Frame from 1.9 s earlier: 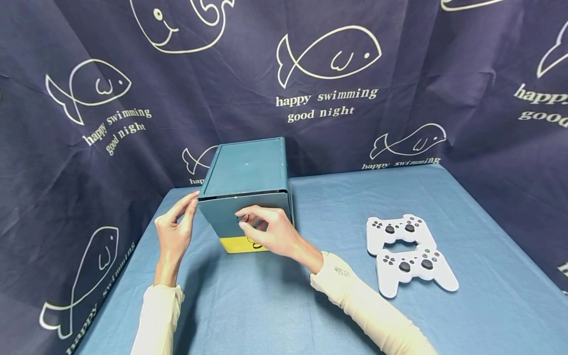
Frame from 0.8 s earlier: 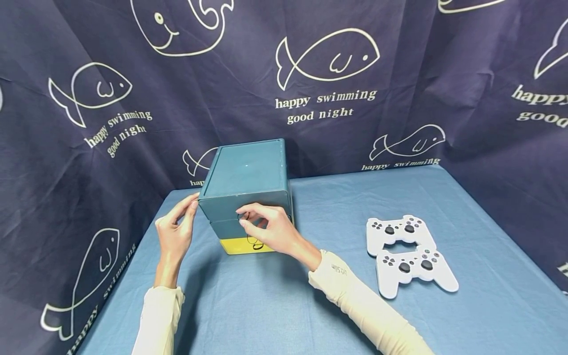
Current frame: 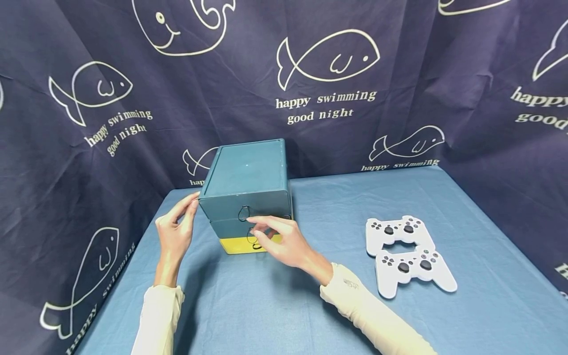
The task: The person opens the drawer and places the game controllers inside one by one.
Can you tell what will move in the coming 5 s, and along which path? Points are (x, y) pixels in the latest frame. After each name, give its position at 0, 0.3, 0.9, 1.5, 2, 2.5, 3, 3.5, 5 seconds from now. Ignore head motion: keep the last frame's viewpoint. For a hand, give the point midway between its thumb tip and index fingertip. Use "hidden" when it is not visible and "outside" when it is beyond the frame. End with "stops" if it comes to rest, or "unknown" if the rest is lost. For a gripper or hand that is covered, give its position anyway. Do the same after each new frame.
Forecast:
teal drawer with loop handle: (248, 228) (248, 228) (248, 228) (250, 227) (250, 228) (250, 231) (250, 234) (249, 238) (248, 253)
right hand: (256, 229) (258, 236) (257, 244) (254, 246) (253, 248) (253, 251) (252, 255) (252, 259) (250, 279)

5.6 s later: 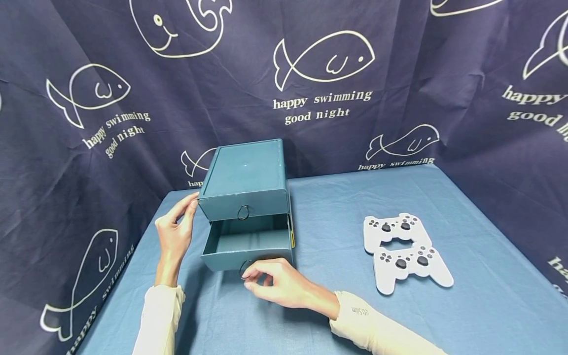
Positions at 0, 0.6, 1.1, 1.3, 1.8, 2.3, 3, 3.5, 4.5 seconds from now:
teal drawer with loop handle: (247, 257) (247, 265) (246, 270) stops
right hand: (250, 286) (252, 294) (253, 301) (252, 302) (252, 305) (252, 305) (263, 297) (295, 281) (400, 212)

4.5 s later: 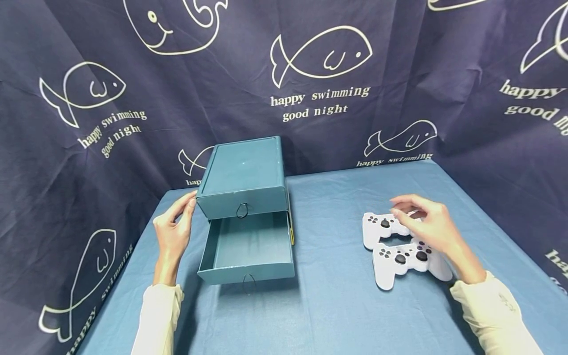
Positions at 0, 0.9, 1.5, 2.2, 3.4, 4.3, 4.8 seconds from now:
white game controller: (393, 224) (393, 224) (393, 224) (394, 222) (391, 220) (387, 213) (379, 214)
right hand: (398, 207) (422, 217) (419, 223) (418, 224) (417, 220) (414, 213) (406, 213)

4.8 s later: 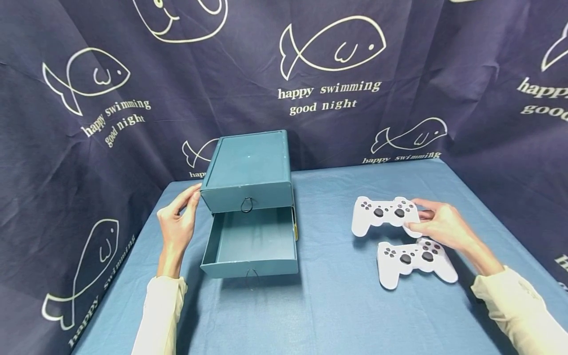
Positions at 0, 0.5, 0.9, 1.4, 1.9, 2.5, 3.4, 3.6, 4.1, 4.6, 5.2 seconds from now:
white game controller: (388, 213) (374, 218) (365, 221) (351, 224) (334, 223) (311, 220) (284, 223) (280, 224) (269, 226) (266, 230) (262, 230)
right hand: (413, 213) (401, 219) (393, 221) (380, 222) (363, 220) (341, 218) (314, 223) (309, 225) (298, 225) (294, 225) (289, 225)

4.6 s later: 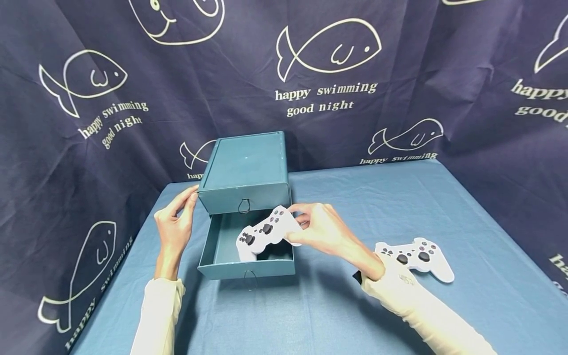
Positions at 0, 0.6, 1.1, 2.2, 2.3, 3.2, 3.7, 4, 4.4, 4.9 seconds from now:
white game controller: (264, 231) (260, 232) (252, 234) (247, 241) stops
right hand: (291, 226) (286, 226) (279, 229) (273, 236) (271, 243) (255, 290) (247, 289) (246, 289) (247, 288) (248, 284)

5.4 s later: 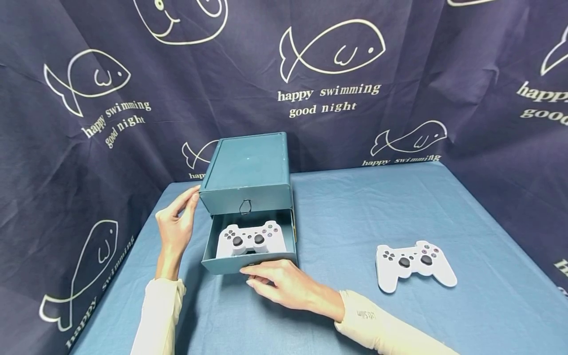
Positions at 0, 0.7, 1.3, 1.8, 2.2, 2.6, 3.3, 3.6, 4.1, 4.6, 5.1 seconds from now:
teal drawer with loop handle: (249, 262) (250, 255) (250, 244) (250, 239) (251, 236) (251, 233) (252, 226) (252, 225) (252, 223) stops
right hand: (249, 279) (250, 272) (250, 259) (250, 253) (251, 250) (250, 246) (251, 240) (250, 239) (251, 236) stops

